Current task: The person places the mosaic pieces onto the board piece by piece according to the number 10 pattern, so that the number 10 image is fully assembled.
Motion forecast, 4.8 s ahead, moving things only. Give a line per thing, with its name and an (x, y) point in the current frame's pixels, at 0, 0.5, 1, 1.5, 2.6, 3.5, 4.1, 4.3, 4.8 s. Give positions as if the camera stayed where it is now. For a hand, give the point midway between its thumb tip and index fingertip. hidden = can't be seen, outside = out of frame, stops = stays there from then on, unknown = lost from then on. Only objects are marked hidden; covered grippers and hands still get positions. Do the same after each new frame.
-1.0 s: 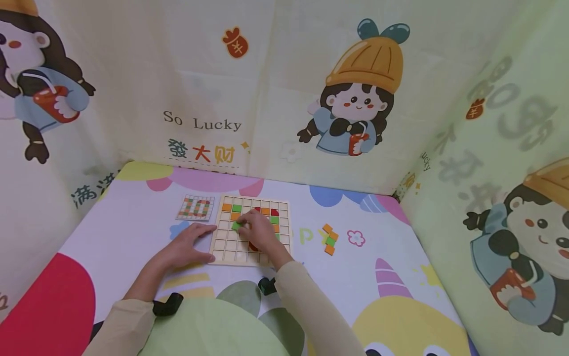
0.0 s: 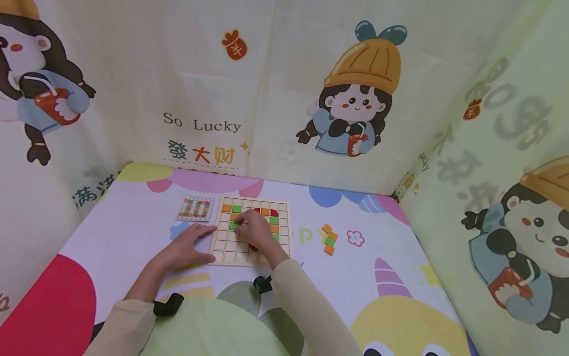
orange square tile: (327, 228) (327, 228) (327, 228) (327, 228) (326, 231) (287, 228) (259, 234) (254, 234) (241, 235)
right hand: (231, 227) (247, 225) (280, 226) (316, 228) (327, 234) (286, 232) (258, 237) (252, 238) (240, 238)

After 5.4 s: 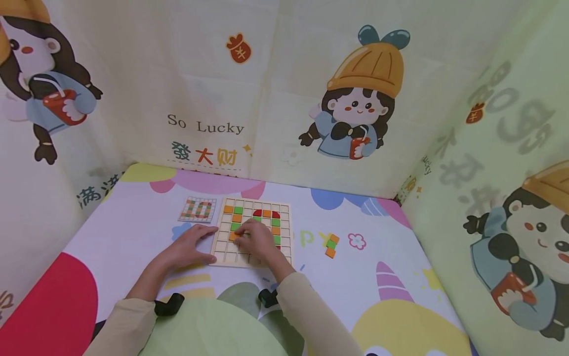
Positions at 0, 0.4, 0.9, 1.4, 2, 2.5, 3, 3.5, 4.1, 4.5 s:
orange square tile: (331, 253) (331, 253) (331, 253) (331, 253) (331, 253) (331, 253) (331, 253) (327, 257) (321, 273) (321, 273)
right hand: (230, 239) (230, 238) (240, 235) (267, 234) (312, 239) (331, 245) (333, 249) (334, 252) (331, 255) (330, 257)

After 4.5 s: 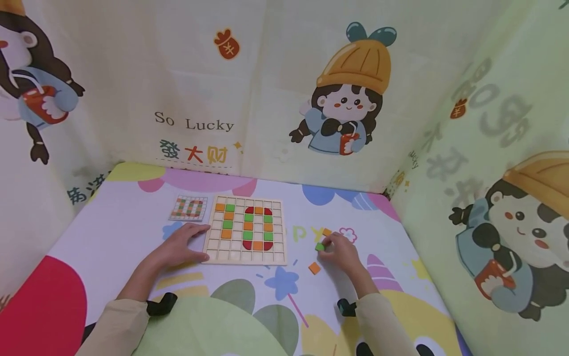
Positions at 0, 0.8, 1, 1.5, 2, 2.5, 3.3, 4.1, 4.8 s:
green square tile: (319, 247) (280, 245) (271, 244) (255, 244) (242, 244) (235, 243) (234, 244) (235, 243) (224, 242)
right hand: (322, 252) (281, 248) (270, 249) (254, 248) (239, 247) (232, 248) (231, 249) (232, 247) (221, 242)

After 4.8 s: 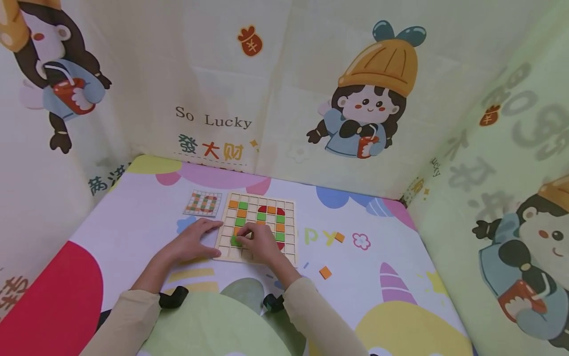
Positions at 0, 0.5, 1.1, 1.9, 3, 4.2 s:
orange square tile: (325, 273) (325, 273) (325, 273) hidden (326, 269) (283, 246)
right hand: (233, 240) (233, 246) (253, 241) (308, 254) (325, 274) (279, 250)

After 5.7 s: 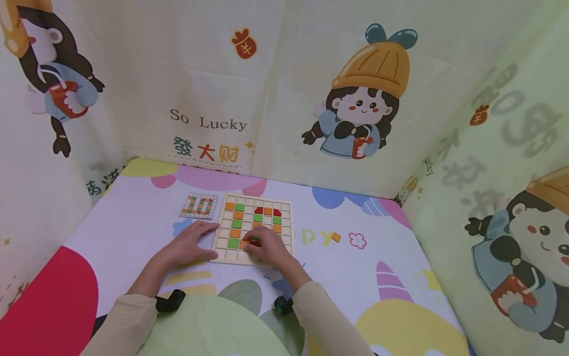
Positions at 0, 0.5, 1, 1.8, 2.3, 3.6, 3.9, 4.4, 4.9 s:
orange square tile: (336, 237) (336, 237) (336, 237) (337, 237) (337, 237) (324, 235) (312, 234) (296, 227) (277, 227)
right hand: (240, 247) (243, 246) (268, 242) (312, 245) (338, 242) (325, 234) (313, 233) (296, 228) (275, 225)

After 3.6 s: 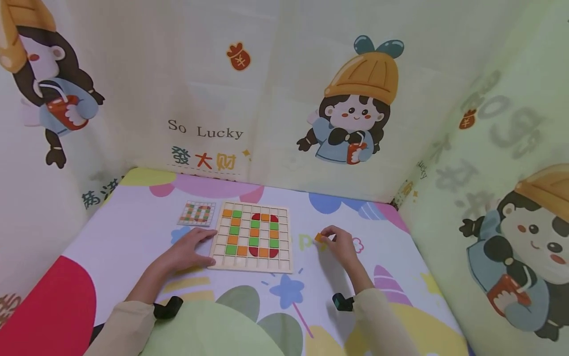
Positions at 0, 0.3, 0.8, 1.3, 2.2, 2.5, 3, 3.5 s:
orange square tile: (320, 238) (308, 237) (292, 232) (273, 231) (232, 241) (226, 244) (222, 249) (222, 248)
right hand: (321, 238) (309, 237) (292, 232) (272, 230) (229, 240) (222, 242) (216, 249) (216, 251)

